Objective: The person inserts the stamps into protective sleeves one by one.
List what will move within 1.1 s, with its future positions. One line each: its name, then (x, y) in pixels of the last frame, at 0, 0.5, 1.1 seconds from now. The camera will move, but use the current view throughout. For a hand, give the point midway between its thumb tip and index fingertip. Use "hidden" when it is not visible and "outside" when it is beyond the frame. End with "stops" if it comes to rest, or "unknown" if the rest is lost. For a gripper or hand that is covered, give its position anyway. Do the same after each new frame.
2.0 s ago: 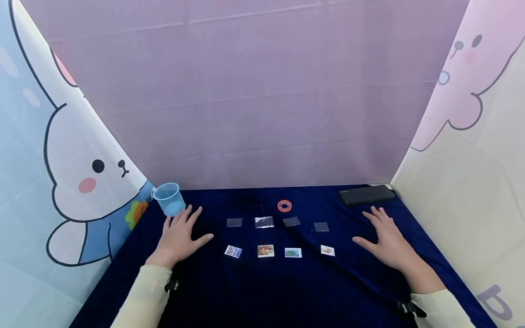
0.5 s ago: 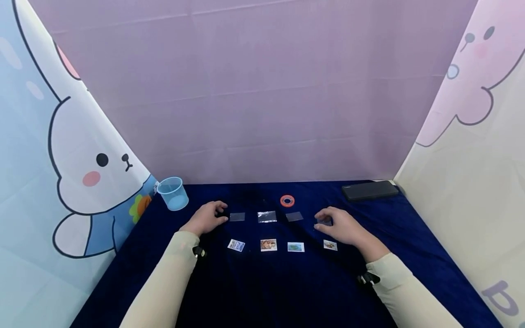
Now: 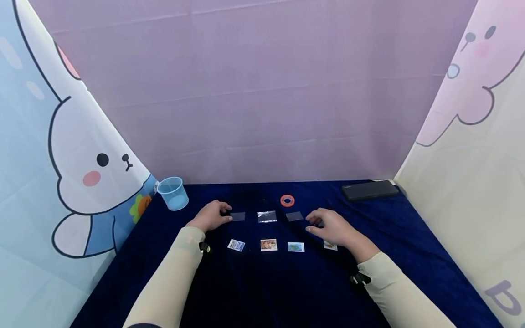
clear plastic sleeve: (237, 217) (236, 218) (230, 205)
right hand: (305, 225) (301, 224) (294, 223)

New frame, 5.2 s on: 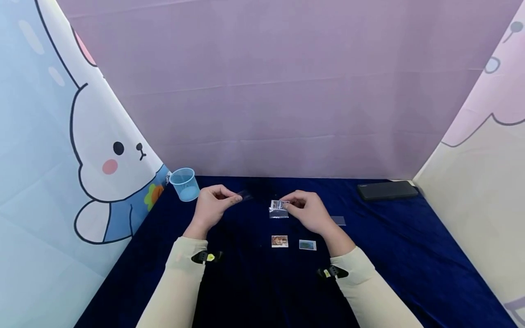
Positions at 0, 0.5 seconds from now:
blue and white stamp: (279, 205) (291, 192)
clear plastic sleeve: (244, 196) (258, 194)
left hand: (237, 198) (249, 197)
right hand: (280, 204) (296, 192)

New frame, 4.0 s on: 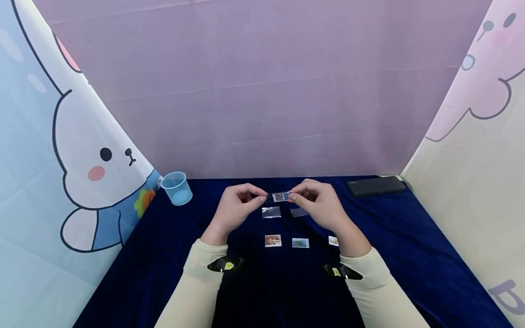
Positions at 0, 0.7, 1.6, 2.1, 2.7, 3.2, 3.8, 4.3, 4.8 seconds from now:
blue and white stamp: (281, 197) (280, 197) (279, 199) (280, 201) (279, 201) (270, 194) (253, 192) (245, 200) (242, 207)
clear plastic sleeve: (276, 198) (278, 197) (278, 199) (279, 201) (278, 201) (270, 194) (253, 192) (245, 200) (242, 207)
left hand: (264, 197) (265, 195) (267, 196) (269, 197) (269, 197) (261, 192) (246, 191) (236, 198) (233, 205)
right hand: (288, 197) (288, 197) (286, 198) (287, 199) (287, 199) (289, 198) (284, 207) (278, 219) (275, 233)

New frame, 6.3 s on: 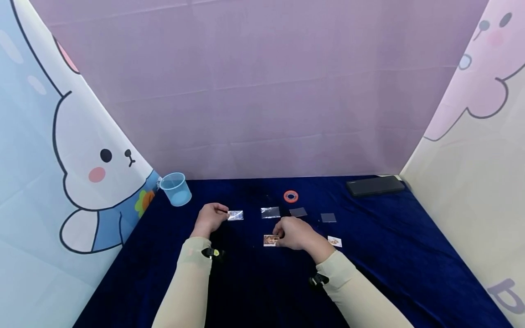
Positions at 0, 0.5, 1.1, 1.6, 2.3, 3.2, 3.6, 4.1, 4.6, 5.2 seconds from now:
orange-brown stamp: (272, 241) (272, 242) (274, 243) (274, 238) (280, 222) (298, 194) (304, 189) (315, 185) (318, 183) (319, 183)
clear plastic sleeve: (271, 212) (271, 212) (271, 212) (271, 212) (271, 212) (271, 212) (271, 212) (271, 212) (270, 211) (269, 200)
left hand: (226, 214) (226, 215) (226, 215) (227, 213) (228, 207) (245, 201) (255, 204) (264, 209) (264, 211) (262, 201)
right hand: (272, 242) (273, 242) (275, 242) (274, 237) (283, 221) (299, 192) (307, 188) (318, 183) (322, 180) (324, 181)

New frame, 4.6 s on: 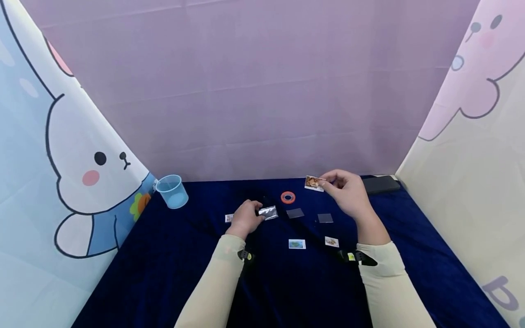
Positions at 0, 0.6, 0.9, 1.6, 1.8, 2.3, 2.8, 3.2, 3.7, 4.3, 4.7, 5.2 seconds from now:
orange-brown stamp: (314, 183) (315, 183) (315, 183) (310, 184) (309, 185) (307, 186) (306, 187) (303, 188) (298, 190) (294, 192) stops
clear plastic sleeve: (267, 212) (266, 201) (260, 192) (261, 186) (261, 186) (262, 186) (261, 187) (265, 190) (271, 195) (274, 197) stops
left hand: (261, 212) (259, 202) (253, 193) (254, 186) (255, 187) (254, 187) (255, 189) (259, 194) (264, 200) (265, 202) stops
right hand: (318, 181) (320, 181) (320, 182) (315, 183) (314, 183) (311, 185) (310, 185) (307, 186) (302, 188) (299, 191) stops

